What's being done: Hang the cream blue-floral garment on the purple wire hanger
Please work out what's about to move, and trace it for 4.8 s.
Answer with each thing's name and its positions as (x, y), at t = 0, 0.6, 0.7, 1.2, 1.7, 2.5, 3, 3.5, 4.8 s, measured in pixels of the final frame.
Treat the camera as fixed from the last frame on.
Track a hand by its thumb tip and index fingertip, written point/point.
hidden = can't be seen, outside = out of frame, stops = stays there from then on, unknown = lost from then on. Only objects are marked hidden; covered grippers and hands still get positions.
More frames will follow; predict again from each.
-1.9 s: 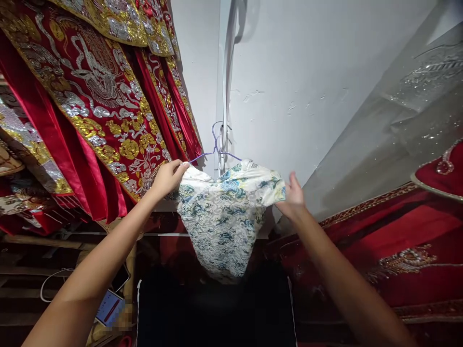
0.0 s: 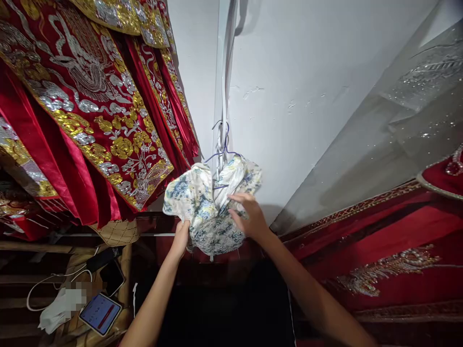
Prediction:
cream blue-floral garment: (213, 207) (209, 209) (213, 207) (226, 204) (225, 207) (229, 219) (231, 247) (211, 236) (219, 223)
purple wire hanger: (220, 159) (220, 159) (220, 159) (220, 159) (220, 159) (220, 159) (220, 159) (220, 159) (233, 166)
left hand: (192, 218)/(196, 219) (201, 233)/(193, 224) (215, 236)/(213, 232) (223, 234)/(225, 236) (229, 172)/(230, 173) (206, 204)/(209, 207) (221, 231)/(220, 233) (183, 215)/(178, 223) (195, 168)/(201, 167)
right hand: (231, 213)/(227, 194) (218, 230)/(218, 230) (218, 232)/(216, 232) (232, 172)/(244, 174) (231, 172)/(242, 175) (225, 212)/(218, 215) (229, 210)/(230, 210) (240, 191)/(236, 194) (275, 197)/(286, 175)

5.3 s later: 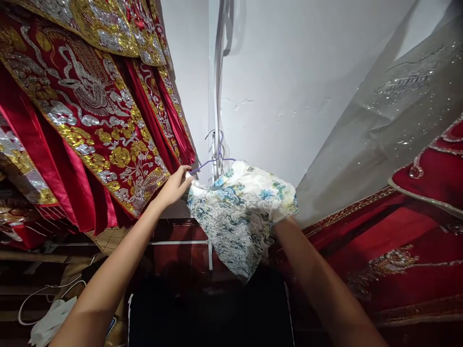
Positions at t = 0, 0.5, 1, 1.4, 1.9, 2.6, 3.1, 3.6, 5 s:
cream blue-floral garment: (237, 212) (220, 231) (188, 244) (210, 219) (222, 212) (210, 207) (208, 206) (213, 205) (216, 207)
purple wire hanger: (218, 166) (208, 169) (179, 211) (207, 157) (218, 172) (212, 170) stops
left hand: (191, 177)/(192, 170) (199, 177)/(204, 168) (174, 196)/(178, 203) (183, 184)/(184, 176) (221, 231)/(217, 235) (215, 250)/(221, 253) (218, 242)/(222, 225) (216, 242)/(222, 228) (210, 184)/(211, 181)
right hand: (258, 170)/(245, 171) (210, 235)/(205, 219) (228, 210)/(224, 209) (262, 162)/(256, 163) (273, 187)/(270, 185) (217, 258)/(214, 254) (218, 247)/(213, 251) (217, 249)/(217, 258) (210, 259)/(215, 262)

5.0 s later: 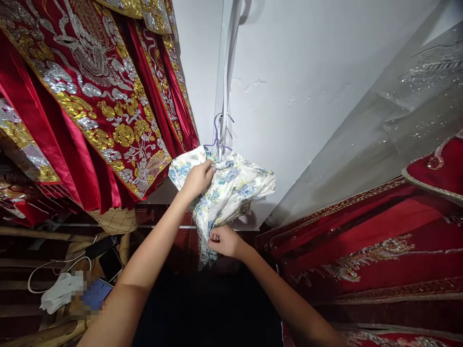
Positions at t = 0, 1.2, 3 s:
cream blue-floral garment: (220, 193) (225, 198) (218, 242)
left hand: (215, 170)/(217, 167) (209, 207)/(213, 196) (216, 230)/(210, 234)
right hand: (212, 241)/(217, 245) (266, 164)/(263, 165) unknown

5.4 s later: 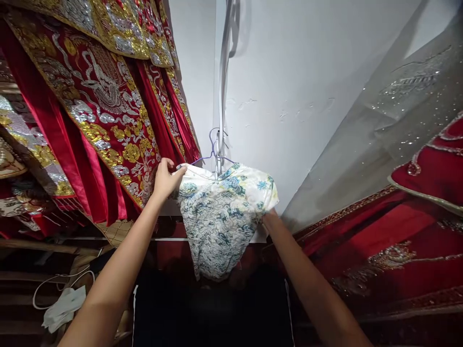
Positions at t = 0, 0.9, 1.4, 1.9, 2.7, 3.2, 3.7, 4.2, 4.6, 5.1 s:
cream blue-floral garment: (221, 214) (178, 271) (211, 211) (212, 218) (207, 218) (204, 215) (223, 206) (221, 209) (221, 214) (223, 205)
purple wire hanger: (216, 161) (198, 205) (229, 156) (219, 171) stops
left hand: (184, 170)/(177, 166) (213, 178)/(221, 186) (187, 205)/(193, 206) (194, 238)/(193, 231) (197, 243)/(196, 236) (189, 240)/(186, 233) (219, 248)/(218, 254) (225, 228)/(226, 219) (219, 172)/(220, 172) (182, 197)/(184, 205)
right hand: (264, 183)/(255, 179) (212, 221)/(219, 190) (247, 187)/(260, 159) (238, 225)/(232, 225) (216, 244)/(216, 248) (219, 247)/(221, 254) (226, 229)/(225, 236) (235, 175)/(232, 179) (227, 185)/(229, 191) (225, 220)/(224, 228)

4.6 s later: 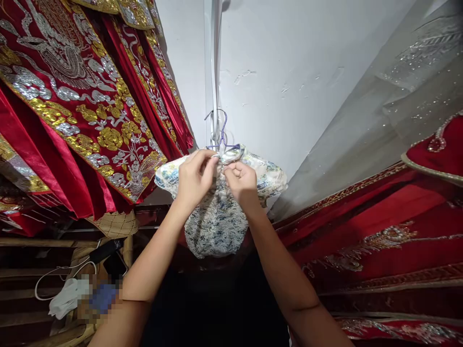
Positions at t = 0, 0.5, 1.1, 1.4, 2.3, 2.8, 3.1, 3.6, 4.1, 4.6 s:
cream blue-floral garment: (218, 202) (220, 192) (217, 230) (222, 221) (219, 206) (232, 203) (240, 197) (209, 255) (211, 203) (217, 198)
purple wire hanger: (221, 149) (221, 149) (221, 149) (221, 149) (237, 158) (221, 151) (240, 127) (216, 200) (199, 146) (214, 153)
left hand: (214, 157)/(216, 157) (177, 186)/(179, 194) (221, 197)/(227, 192) (207, 225)/(207, 232) (196, 162)/(203, 157) (179, 159)/(181, 160) (181, 148)/(184, 142) (214, 223)/(220, 209) (172, 139)/(175, 133) (200, 180)/(200, 171)
right hand: (224, 171)/(226, 178) (223, 208)/(222, 215) (216, 220)/(213, 217) (228, 183)/(225, 177) (252, 198)/(242, 181) (264, 162)/(257, 172) unknown

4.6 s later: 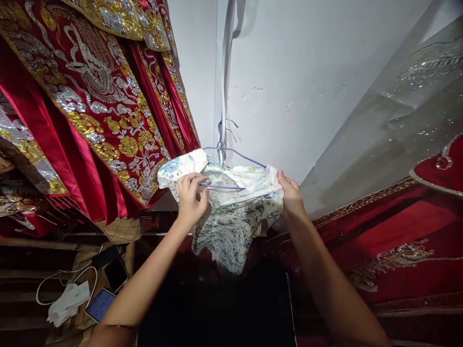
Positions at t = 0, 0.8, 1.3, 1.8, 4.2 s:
cream blue-floral garment: (224, 207) (207, 198) (206, 199) (223, 204) (209, 229)
left hand: (208, 189)/(208, 180) (209, 225)/(212, 219) (220, 235)/(218, 233) (216, 230)/(214, 234) unknown
right hand: (279, 171)/(271, 174) (220, 221)/(216, 236) (217, 228)/(218, 242) (225, 160)/(225, 169) (230, 192)/(227, 192)

